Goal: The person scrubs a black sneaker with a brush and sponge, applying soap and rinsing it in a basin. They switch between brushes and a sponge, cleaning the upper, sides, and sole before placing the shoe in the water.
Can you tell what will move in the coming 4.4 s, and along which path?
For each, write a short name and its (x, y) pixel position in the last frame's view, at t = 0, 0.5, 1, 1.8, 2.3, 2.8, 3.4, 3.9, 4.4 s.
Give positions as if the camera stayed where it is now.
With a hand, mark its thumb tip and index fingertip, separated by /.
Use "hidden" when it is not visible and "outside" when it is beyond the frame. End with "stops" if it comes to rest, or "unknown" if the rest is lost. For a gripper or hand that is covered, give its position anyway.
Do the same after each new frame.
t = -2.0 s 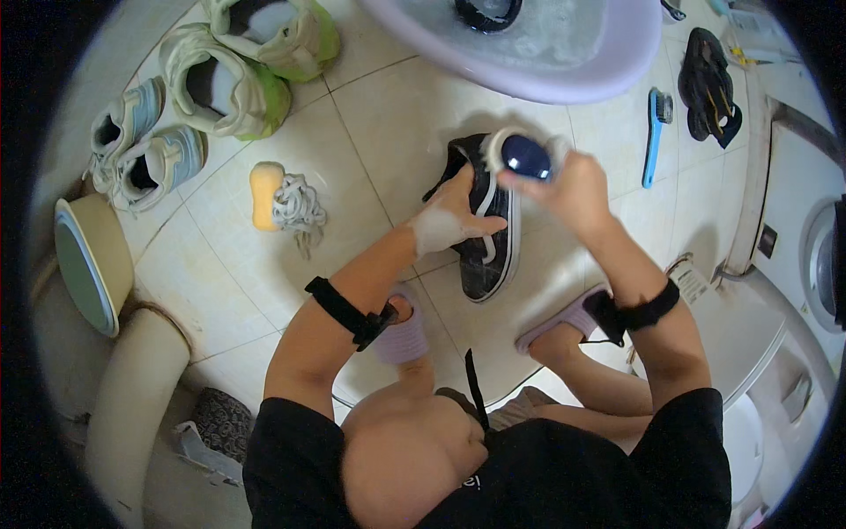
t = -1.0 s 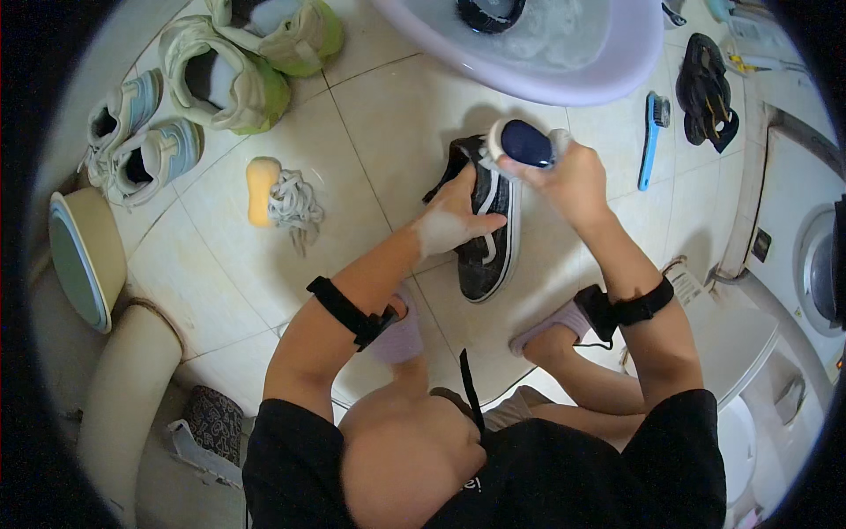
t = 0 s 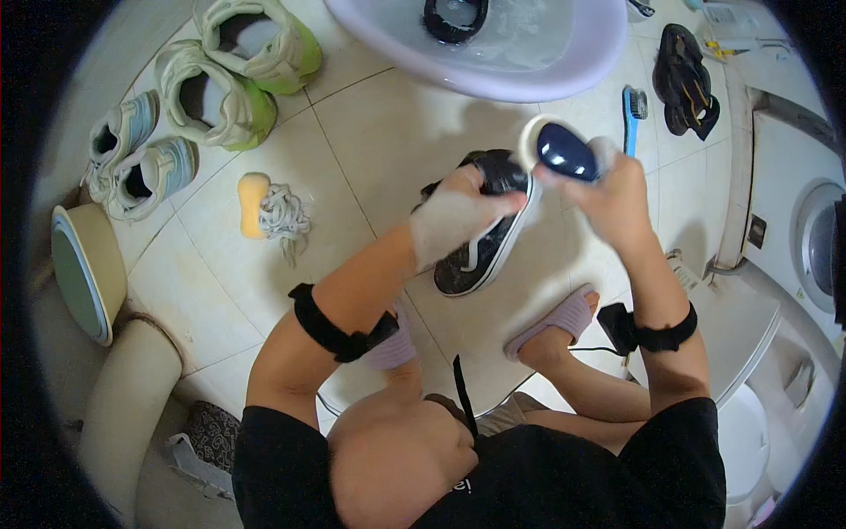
black sneaker with white stripe: (485, 225) (489, 227) (461, 201) (449, 196) stops
navy and white scrub brush: (563, 151) (561, 167) (626, 137) (519, 148) (497, 158) (415, 163) (479, 130) (448, 135) (476, 141)
yellow soap bar: (251, 205) (251, 205) (251, 205) (259, 194) (223, 237) (385, 202) (393, 188) (403, 194) (417, 205)
left hand: (524, 205)/(513, 193) (534, 240)/(530, 202) (528, 234)/(523, 210) (265, 215)/(249, 170) (204, 227)/(218, 184) (347, 145)/(390, 135) (350, 143)/(393, 133) (376, 133)/(422, 132) (392, 146)/(421, 142)
right hand: (538, 178)/(580, 172) (539, 201)/(585, 186) (621, 141)/(618, 139) (526, 162)/(540, 170) (481, 186)/(496, 175) (387, 207)/(448, 174) (461, 159)/(505, 152) (424, 179)/(476, 152) (474, 166)/(515, 154)

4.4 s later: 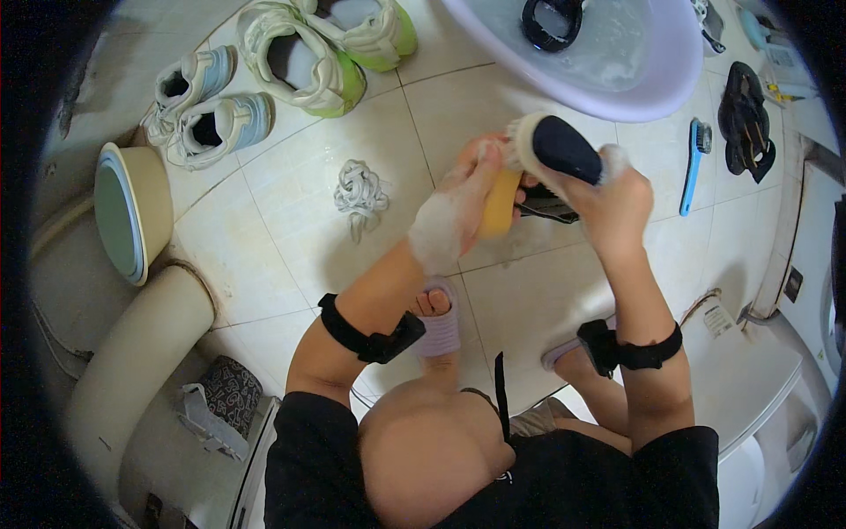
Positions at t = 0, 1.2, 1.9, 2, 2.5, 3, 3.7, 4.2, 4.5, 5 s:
black sneaker with white stripe: (542, 204) (550, 186) (522, 174) (515, 180) (501, 175) (495, 179) (491, 181) stops
navy and white scrub brush: (560, 148) (638, 192) (578, 216) (578, 199) (565, 227) (559, 216) (559, 237) (541, 200) (558, 252) (539, 220)
yellow soap bar: (500, 198) (338, 164) stops
left hand: (486, 138)/(509, 140) (558, 142)/(563, 170) (538, 210)/(543, 208) (529, 217)/(535, 216) (523, 202)/(512, 208) (516, 209)/(510, 201) (508, 217)/(501, 209) (505, 210)/(502, 203) (503, 217)/(498, 212) (505, 218)/(502, 213)
right hand: (556, 172)/(594, 167) (627, 203)/(638, 193) (563, 236)/(593, 224) (561, 217)/(590, 215) (538, 234)/(572, 232) (536, 227)/(567, 202) (529, 240)/(559, 212) (527, 228)/(564, 204) (533, 263)/(560, 226) (522, 240)/(550, 205)

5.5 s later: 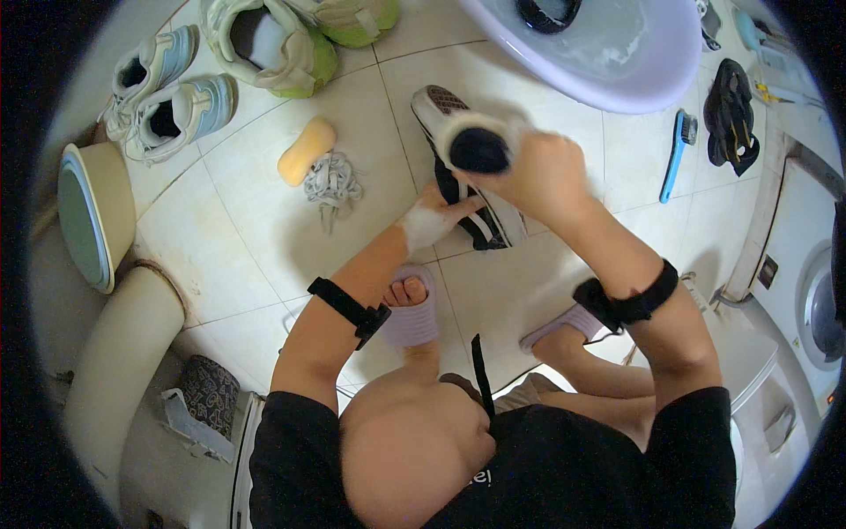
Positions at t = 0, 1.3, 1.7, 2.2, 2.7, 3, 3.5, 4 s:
black sneaker with white stripe: (468, 177) (492, 150) (499, 143) (510, 159) (522, 157) (515, 156) (505, 155) (506, 156)
navy and white scrub brush: (478, 148) (534, 146) (529, 168) (541, 198) (548, 208) (585, 188) (596, 178) (603, 190)
left hand: (481, 203)/(483, 192) (516, 201)/(507, 149) (518, 210)/(520, 165) (523, 217)/(515, 151) (525, 142)/(530, 162) (505, 150)/(518, 160) (485, 150)/(507, 142) (486, 153)/(502, 147)
right hand: (468, 183)/(510, 153) (513, 185)/(552, 160) (513, 198)/(545, 172) (525, 220)/(563, 207) (532, 230)/(560, 210) (564, 208)/(574, 211) (569, 199)/(583, 197) (577, 202)/(585, 191)

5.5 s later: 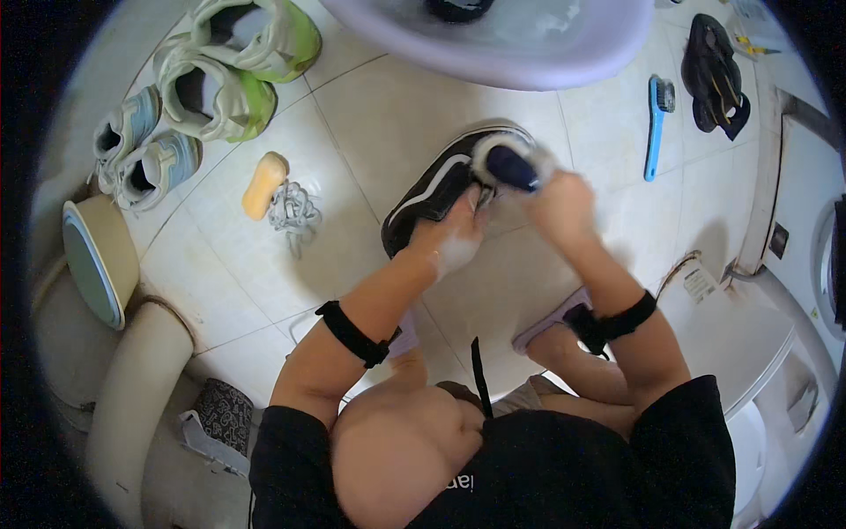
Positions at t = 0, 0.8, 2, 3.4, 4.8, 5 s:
black sneaker with white stripe: (447, 183) (448, 183) (458, 199) (480, 201) (478, 225) (480, 223)
navy and white scrub brush: (509, 165) (520, 135) (531, 143) (556, 137) (479, 177) (491, 171)
left hand: (484, 210)/(477, 196) (488, 215)/(478, 194) (464, 224)/(464, 217) (476, 183)/(484, 189) (475, 205)/(478, 208) (477, 205)/(475, 205)
right hand: (516, 173)/(544, 156) (500, 164)/(538, 166) (506, 157)/(529, 126) (547, 145)/(572, 132) (517, 178)/(537, 164) (519, 186)/(540, 171)

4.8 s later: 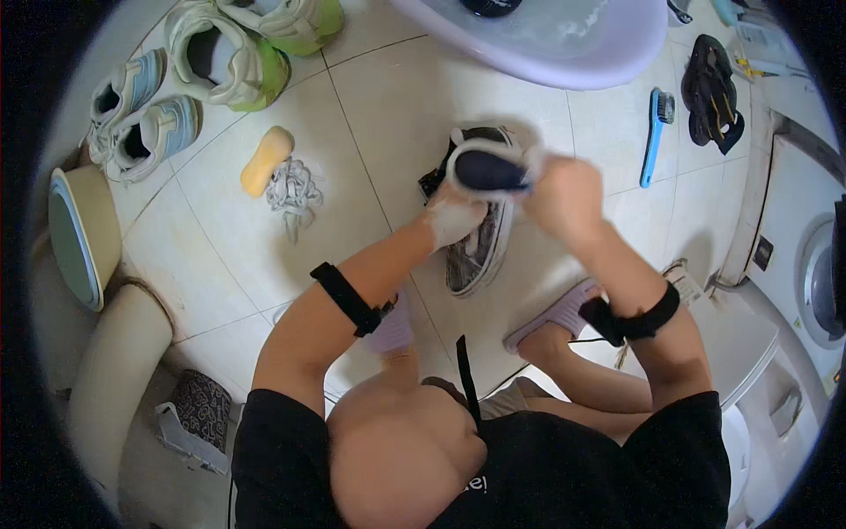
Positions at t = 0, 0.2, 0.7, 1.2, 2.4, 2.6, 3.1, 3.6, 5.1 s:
black sneaker with white stripe: (481, 218) (483, 216) (480, 217) (471, 214) (478, 209) (473, 204) (479, 204) (483, 207) (513, 218)
navy and white scrub brush: (488, 169) (499, 164) (517, 142) (512, 205) (548, 153) (527, 184) (491, 248) (559, 139) (597, 172)
left hand: (480, 197)/(482, 201) (482, 198)/(478, 198) (473, 197)/(467, 198) (484, 200)/(473, 191) (465, 193)/(455, 194) (466, 200)/(454, 196) (463, 195)/(456, 195) (474, 187)/(468, 185) (507, 259)/(507, 228)
right hand: (526, 173)/(546, 161) (526, 181)/(547, 168) (537, 164)/(554, 145) (488, 217)/(523, 191) (508, 198)/(533, 181) (497, 209)/(520, 186) (486, 246)/(519, 222) (538, 162)/(558, 171) (600, 218)/(584, 201)

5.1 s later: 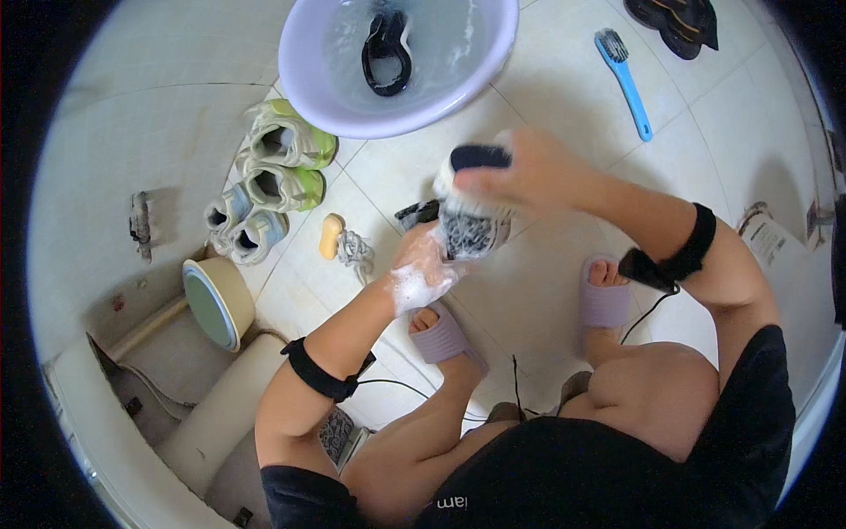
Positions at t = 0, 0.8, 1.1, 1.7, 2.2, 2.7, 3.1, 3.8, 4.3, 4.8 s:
black sneaker with white stripe: (471, 227) (450, 214) (459, 206) (484, 228) (464, 236) (469, 226) (468, 214) (497, 161) (504, 155) (508, 155)
navy and white scrub brush: (477, 165) (502, 223) (497, 216) (500, 213) (482, 175) (522, 161) (503, 173) (529, 202) (514, 165) (545, 106)
left hand: (473, 261)/(473, 237) (499, 257)/(489, 213) (512, 276)/(494, 226) (483, 264)/(473, 235) (441, 256)/(423, 256) (437, 254)/(401, 255) (447, 201)/(436, 222) (443, 131)/(503, 170) (439, 137)/(502, 148) (465, 121)/(501, 122)
right hand: (460, 204)/(511, 190) (503, 249)/(518, 227) (493, 238)/(522, 206) (496, 231)/(526, 213) (467, 199)/(496, 203) (492, 194)/(530, 207) (499, 179)/(523, 185) (537, 214)/(564, 199) (521, 200)/(547, 172) (530, 138)/(553, 146)

